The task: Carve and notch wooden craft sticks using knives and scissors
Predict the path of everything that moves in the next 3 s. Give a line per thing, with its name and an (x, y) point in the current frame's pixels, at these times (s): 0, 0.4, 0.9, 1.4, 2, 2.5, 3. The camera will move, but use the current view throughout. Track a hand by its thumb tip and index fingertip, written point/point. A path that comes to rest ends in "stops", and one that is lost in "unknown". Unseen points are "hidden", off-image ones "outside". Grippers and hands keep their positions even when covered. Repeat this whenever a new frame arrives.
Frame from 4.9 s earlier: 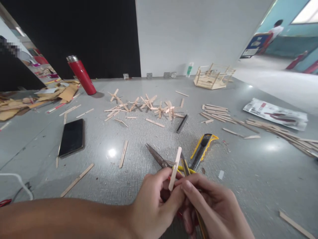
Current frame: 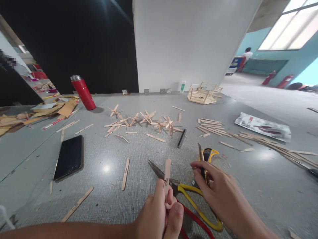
wooden craft stick: (167, 179) (167, 179) (167, 179) (165, 179) (161, 179) (160, 174) (169, 184)
slim gold craft knife: (203, 171) (203, 171) (202, 171) (202, 171) (213, 172) (220, 183) (220, 183)
yellow and black utility knife: (206, 163) (206, 163) (206, 163) (206, 163) (211, 164) (219, 165) (219, 165)
left hand: (179, 202)/(170, 206) (179, 200)/(172, 205) (179, 199)/(172, 204) (174, 199)/(164, 205) (176, 198)/(165, 205) (175, 198)/(168, 200) (188, 219)/(171, 209)
right hand: (194, 169)/(190, 167) (193, 169)/(190, 168) (194, 169)/(190, 168) (193, 168)/(190, 167) (202, 167)/(202, 150) unknown

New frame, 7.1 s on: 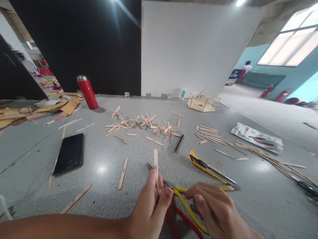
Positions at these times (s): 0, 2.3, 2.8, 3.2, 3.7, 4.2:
wooden craft stick: (157, 169) (164, 168) (164, 168) (165, 168) (179, 180) (178, 177)
left hand: (168, 185)/(165, 192) (169, 177)/(168, 190) unknown

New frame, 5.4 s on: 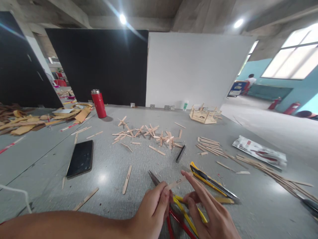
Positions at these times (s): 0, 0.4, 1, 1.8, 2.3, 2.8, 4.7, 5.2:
wooden craft stick: (176, 183) (176, 183) (177, 183) (175, 185) (166, 176) (166, 175) (172, 177) (169, 178)
scissors with red and yellow handles: (171, 199) (171, 199) (171, 199) (171, 199) (172, 198) (187, 181) hidden hidden
left hand: (171, 186)/(171, 205) (172, 186)/(172, 205) (171, 186)/(171, 205) (175, 188)/(169, 207) (167, 181)/(169, 198) (166, 182)/(169, 196) (169, 183)/(170, 201) (170, 184)/(171, 196)
right hand: (192, 198)/(186, 173) (192, 198)/(185, 173) (191, 197)/(185, 173) (192, 197)/(183, 175) (192, 213)/(182, 209) (204, 200)/(199, 199) unknown

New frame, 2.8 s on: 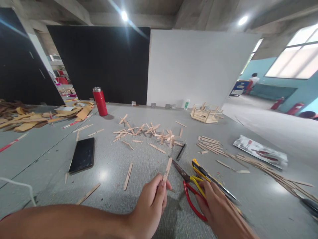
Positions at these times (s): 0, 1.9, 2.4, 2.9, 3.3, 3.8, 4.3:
wooden craft stick: (166, 173) (172, 175) (170, 176) (172, 177) (173, 178) stops
scissors with red and yellow handles: (187, 179) hidden hidden hidden (200, 191) stops

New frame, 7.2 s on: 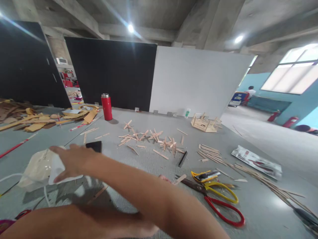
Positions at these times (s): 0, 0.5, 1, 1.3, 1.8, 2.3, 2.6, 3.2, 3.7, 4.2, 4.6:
white tissue: (62, 169) (134, 133) (163, 178) (165, 181) (165, 190) (163, 184) (159, 185) (163, 194) (165, 202) (163, 198) (165, 207)
right hand: (52, 168)/(55, 156) (145, 139)/(131, 134) (174, 204)/(159, 190) (188, 204)/(177, 194) (169, 198)/(162, 195) (168, 198)/(162, 196) (188, 192)/(181, 188) (183, 198)/(182, 203) (184, 198)/(181, 205) (187, 197)/(184, 204) (189, 193)/(184, 195)

